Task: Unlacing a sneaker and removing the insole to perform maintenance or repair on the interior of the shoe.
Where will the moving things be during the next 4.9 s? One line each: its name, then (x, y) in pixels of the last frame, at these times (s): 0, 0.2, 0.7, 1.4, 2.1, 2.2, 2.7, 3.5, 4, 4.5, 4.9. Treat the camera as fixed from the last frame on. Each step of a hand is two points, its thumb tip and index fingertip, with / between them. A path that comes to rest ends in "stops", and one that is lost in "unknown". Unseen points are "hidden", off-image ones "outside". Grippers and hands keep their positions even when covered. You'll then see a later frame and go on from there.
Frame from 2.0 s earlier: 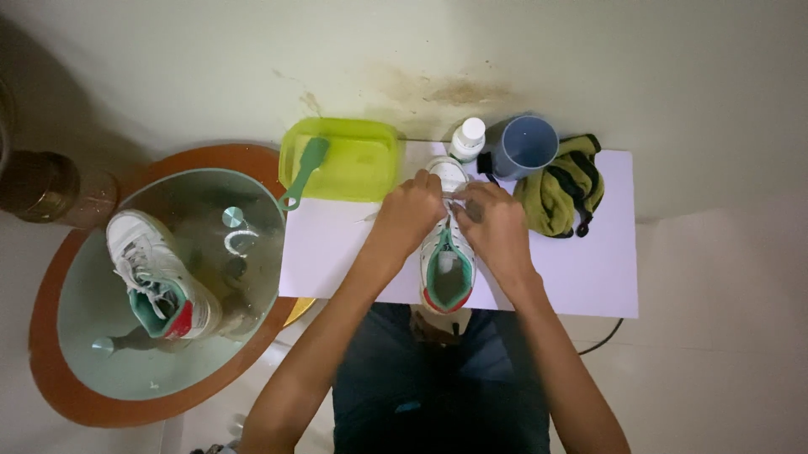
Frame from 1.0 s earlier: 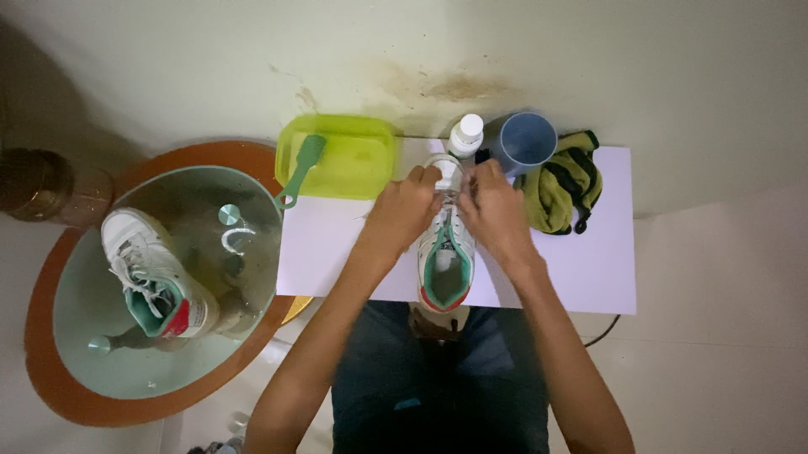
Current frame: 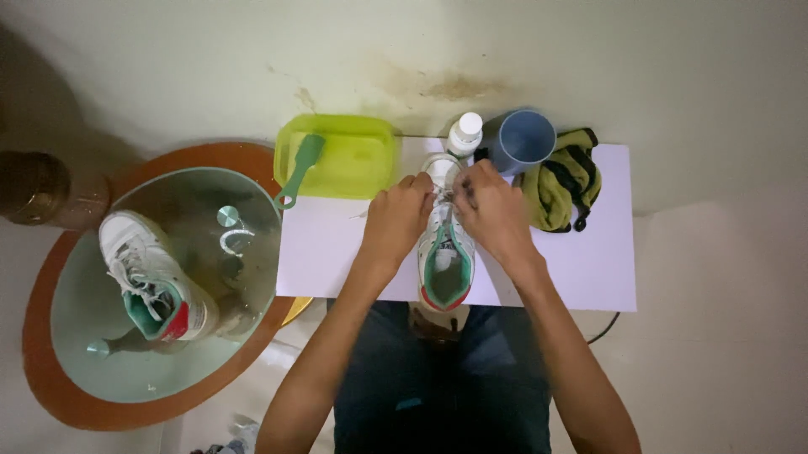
left hand: (429, 194)/(428, 193) (428, 181)/(429, 182) (417, 194)/(421, 183) (420, 183)/(419, 178) (383, 152)/(386, 145) (373, 149)/(381, 138) (372, 153)/(378, 147) (415, 182)/(410, 186) (432, 172)/(429, 176) (443, 205)/(441, 193) (438, 217)/(452, 191)
right hand: (456, 193)/(461, 190) (458, 194)/(464, 191) (462, 185)/(463, 185) (470, 192)/(464, 188) (491, 190)/(493, 186) (489, 199)/(493, 194) (524, 164)/(512, 179) (495, 195)/(483, 192) (510, 172)/(501, 175) (471, 209)/(458, 202) (497, 214)/(470, 185)

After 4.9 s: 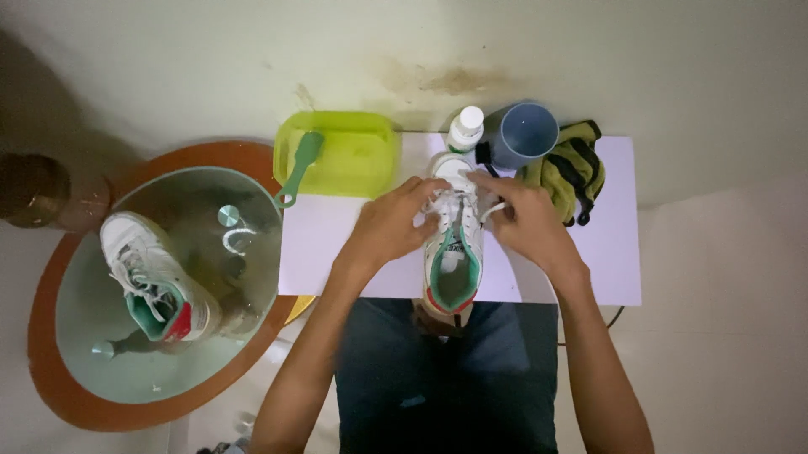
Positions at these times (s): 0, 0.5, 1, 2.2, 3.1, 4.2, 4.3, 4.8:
white shoelace: (454, 202) (454, 198) (448, 199) (470, 184) (455, 196) (474, 166) (477, 164) (486, 169)
left hand: (436, 215)/(449, 188) (446, 191)/(440, 193) (454, 224)/(446, 178) (453, 210)/(450, 178) (452, 200)/(451, 184) (463, 180)/(472, 176) (467, 184)/(476, 162) (472, 181)/(477, 148)
right hand: (495, 211)/(467, 182) (467, 191)/(455, 183) (448, 206)/(456, 195) (472, 158)/(457, 147) (467, 205)/(464, 190) (492, 180)/(479, 156) (487, 184)/(473, 158) (515, 169)/(517, 123)

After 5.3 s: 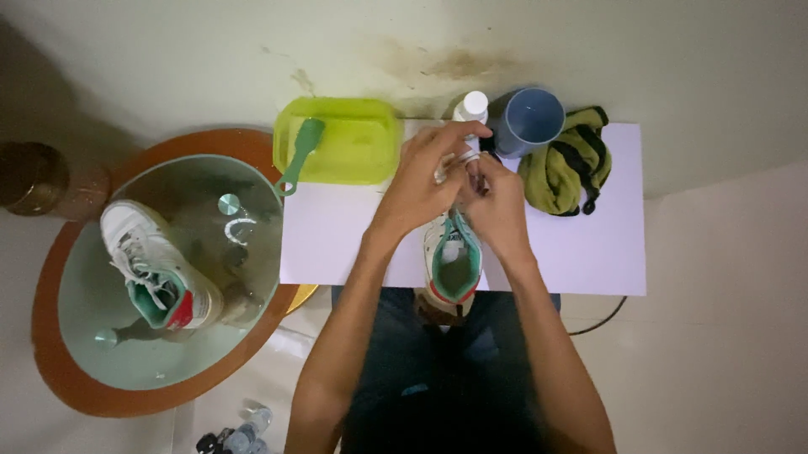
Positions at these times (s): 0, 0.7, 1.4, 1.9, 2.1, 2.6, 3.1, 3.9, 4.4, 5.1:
white shoelace: (462, 164) (443, 162) (459, 168) (458, 165) (462, 168) (464, 162) (487, 173) (490, 178) (489, 179) (479, 179)
left hand: (459, 165)/(488, 127) (459, 194)/(445, 144) (446, 159)/(453, 161) (445, 166)/(462, 144) (427, 177)/(435, 167) (439, 161)/(452, 150) (476, 168)/(476, 157) (484, 182)/(484, 172) (471, 165)/(474, 165) (469, 180)/(483, 163)
right hand: (458, 176)/(465, 185) (446, 155)/(446, 175) (462, 179)/(460, 153) (470, 172)/(461, 174) (478, 161)/(464, 159) (465, 164)/(455, 148) (505, 188)/(493, 141) (512, 174)/(510, 138) (522, 179)/(513, 156) (480, 170)/(485, 160)

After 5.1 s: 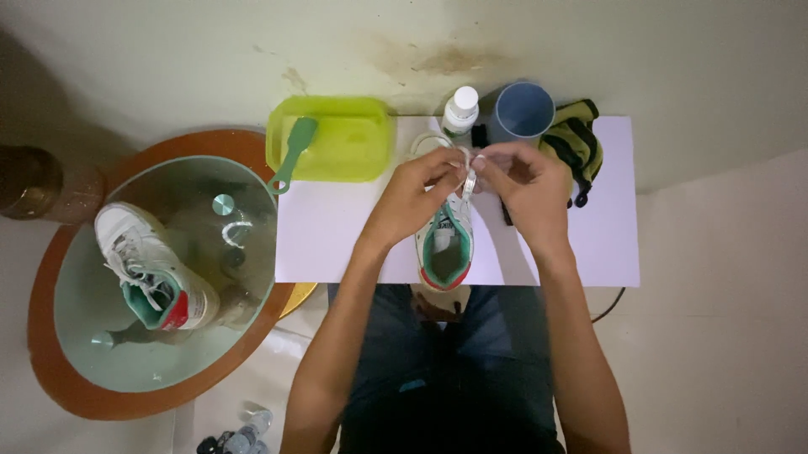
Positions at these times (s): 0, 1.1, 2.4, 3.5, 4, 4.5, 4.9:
white shoelace: (470, 172) (481, 166) (480, 165) (519, 144) (488, 148) (506, 144) (578, 168)
left hand: (460, 173)/(474, 155) (474, 172)/(471, 158) (461, 173)/(464, 144) (497, 200)/(501, 138) (451, 113)/(474, 74) (493, 117)/(505, 68) (472, 183)/(479, 154)
right hand: (471, 163)/(475, 152) (500, 150)/(494, 145) (518, 149)/(513, 145) (535, 119)/(517, 130) (522, 156)/(519, 181) (518, 149)/(497, 155) (601, 162)/(586, 164)

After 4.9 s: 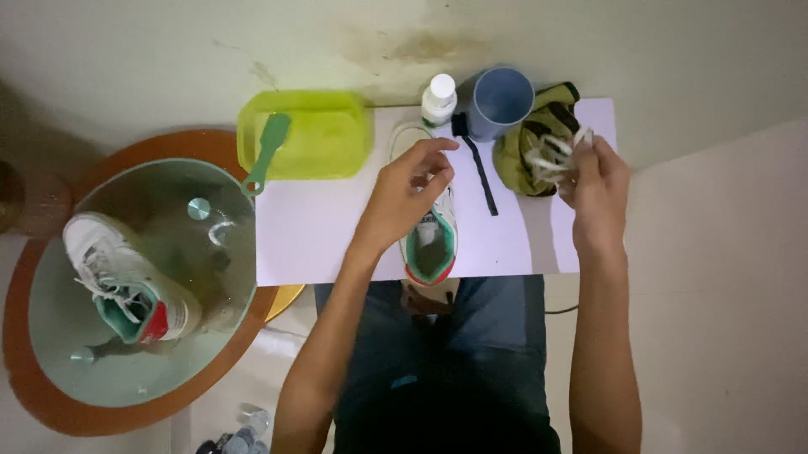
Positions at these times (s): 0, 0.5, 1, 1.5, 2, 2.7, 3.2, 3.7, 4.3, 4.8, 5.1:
white shoelace: (558, 154) (557, 175) (556, 184) (557, 183) (554, 185) (548, 201) stops
gray insole: (429, 248) (429, 248) (429, 248) (429, 248) (429, 248) (429, 248) (429, 248) (429, 248) (415, 250) (427, 228) (470, 237)
left hand: (450, 175)/(456, 145) (415, 175)/(423, 157) (363, 200)/(364, 174) (416, 228)/(421, 186) (421, 223)/(432, 182) (414, 182)/(422, 169) (415, 193)/(405, 155) (397, 194)/(399, 190) stops
right hand: (581, 146)/(567, 149) (562, 180)/(566, 162) (578, 189)/(572, 159) (573, 196)/(572, 166) (558, 184)/(565, 157) (448, 223)/(426, 184) (447, 224)/(446, 227) (418, 232)/(420, 241) (430, 239)/(419, 238) (446, 234)/(443, 242) (484, 212)/(480, 234)

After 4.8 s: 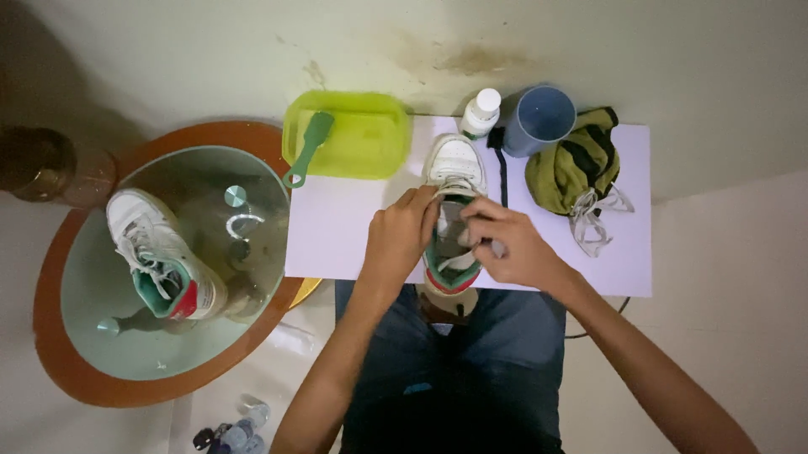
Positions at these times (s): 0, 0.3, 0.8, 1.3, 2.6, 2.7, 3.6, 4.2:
white sneaker with green lining and red heel: (452, 213) (454, 214) (454, 214) (457, 214) (449, 219) (452, 225) (453, 241) (448, 239)
gray insole: (465, 235) (512, 246) (615, 226) (537, 235) (530, 226) stops
left hand: (432, 202)/(437, 198) (436, 200)/(436, 195) (437, 205)/(433, 192) (443, 203)/(439, 193) (437, 189)/(440, 187) (446, 184)/(450, 183) (425, 162)/(443, 186) (300, 148)/(297, 140)
right hand: (476, 243)/(474, 251) (522, 224)/(513, 246) (632, 199)/(607, 228) (512, 250)/(518, 256) (482, 188)/(465, 190) (482, 184)/(470, 193) (483, 166)/(462, 175) (470, 176)/(459, 202)

